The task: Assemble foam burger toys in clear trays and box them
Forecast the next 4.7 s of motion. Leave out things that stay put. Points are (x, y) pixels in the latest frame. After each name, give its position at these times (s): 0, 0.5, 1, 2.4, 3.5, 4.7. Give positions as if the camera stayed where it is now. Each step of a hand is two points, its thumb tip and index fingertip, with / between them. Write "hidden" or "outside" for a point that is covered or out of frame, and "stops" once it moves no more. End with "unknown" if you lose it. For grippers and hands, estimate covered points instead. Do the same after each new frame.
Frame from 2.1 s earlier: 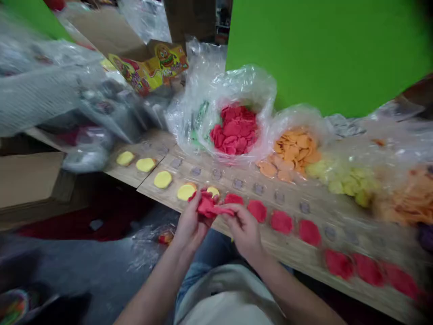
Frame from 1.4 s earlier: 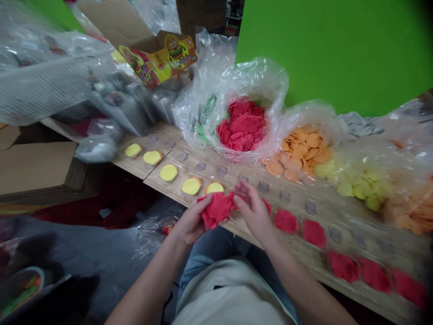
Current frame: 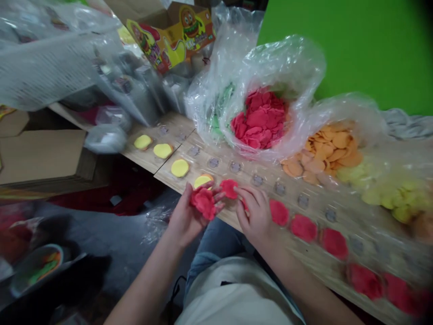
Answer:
red foam tomato slice: (204, 202) (210, 225) (212, 204) (202, 183) stops
red foam tomato slice: (202, 202) (208, 227) (192, 206) (198, 207) (179, 171) (176, 167)
left hand: (196, 187)/(214, 186) (207, 207)/(217, 201) (187, 199)/(193, 196) (195, 205)/(200, 190) (163, 173)/(168, 174) (179, 178)/(179, 162)
right hand: (238, 202)/(233, 186) (219, 224)/(213, 208) (226, 195)/(220, 195) (216, 185)/(209, 174) (179, 161)/(180, 163) (255, 147)/(259, 146)

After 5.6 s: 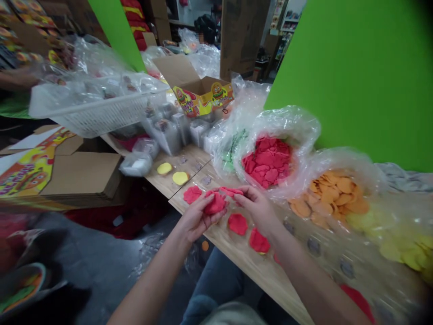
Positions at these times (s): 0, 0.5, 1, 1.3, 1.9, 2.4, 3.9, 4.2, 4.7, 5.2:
red foam tomato slice: (231, 191) (215, 201) (188, 197) (183, 190) (183, 177) stops
red foam tomato slice: (214, 203) (195, 206) (171, 202) (162, 193) (170, 191) (175, 189) (161, 172) (161, 168) (166, 162) (165, 171)
left hand: (214, 195)/(219, 193) (207, 206)/(204, 209) (179, 200)/(180, 203) (172, 187)/(175, 192) (174, 192)/(182, 177) (173, 191)/(180, 174) (156, 172)/(153, 166) (155, 169)/(155, 160) (166, 174)/(167, 164) (153, 179)/(160, 167)
right hand: (236, 195)/(233, 193) (220, 188)/(221, 193) (186, 193)/(190, 198) unknown

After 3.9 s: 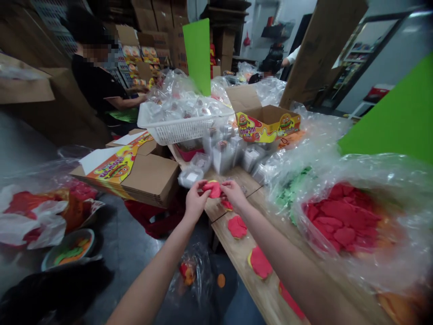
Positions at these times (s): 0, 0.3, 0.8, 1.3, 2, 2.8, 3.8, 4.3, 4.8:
red foam tomato slice: (212, 190) (212, 185) (217, 180) (215, 189) stops
left hand: (211, 191)/(209, 183) (210, 186)/(210, 177) (216, 193)/(219, 183) (205, 195)/(212, 185) (209, 198)/(217, 184) (247, 264)/(248, 245) unknown

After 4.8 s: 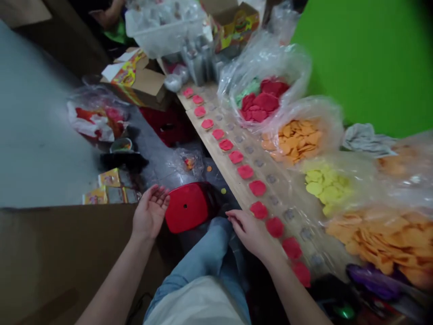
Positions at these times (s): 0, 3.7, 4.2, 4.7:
orange foam bun disc: (209, 168) (205, 214) (243, 184) (296, 164)
yellow foam disc: (223, 190) (213, 223) (250, 195) (294, 194)
left hand: (152, 191)/(157, 187) (191, 183)/(192, 181) (249, 176)/(256, 181) (311, 164)/(308, 163)
right hand: (234, 220)/(227, 215) (206, 210)/(208, 213) (270, 192)/(267, 186) (330, 192)/(324, 191)

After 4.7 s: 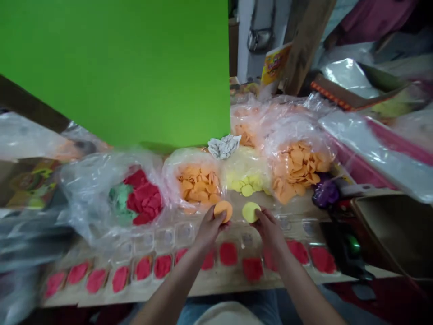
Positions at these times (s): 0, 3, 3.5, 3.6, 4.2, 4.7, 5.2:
plastic bag of red foam slices: (144, 192) (144, 192) (144, 192) (144, 192) (144, 192) (146, 197) (153, 195)
plastic bag of green foam lettuce: (115, 200) (115, 200) (115, 200) (115, 200) (115, 200) (123, 205) (127, 190)
left hand: (227, 213)/(226, 207) outside unknown
right hand: (258, 211)/(256, 209) outside (222, 290)/(218, 288) (222, 287)/(219, 285) (124, 293)/(116, 292) (119, 210)/(115, 203) (129, 200)/(132, 194)

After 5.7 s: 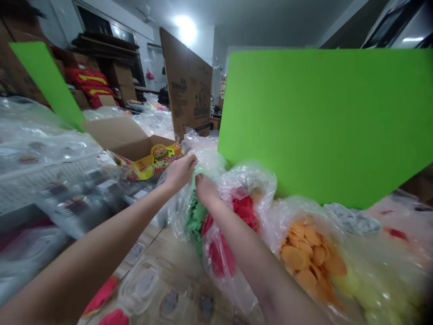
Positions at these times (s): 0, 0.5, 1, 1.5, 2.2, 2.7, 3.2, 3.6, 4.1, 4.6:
bunch of green foam lettuce: hidden hidden (196, 191) (202, 221) (225, 318) hidden hidden hidden hidden hidden
left hand: (194, 164)/(196, 163) (190, 173)/(190, 174) (180, 190)/(174, 173) (180, 232)/(181, 227) (216, 280)/(234, 282) outside unknown
right hand: (197, 186)/(194, 180) (190, 191)/(191, 176) (194, 201)/(196, 187) unknown

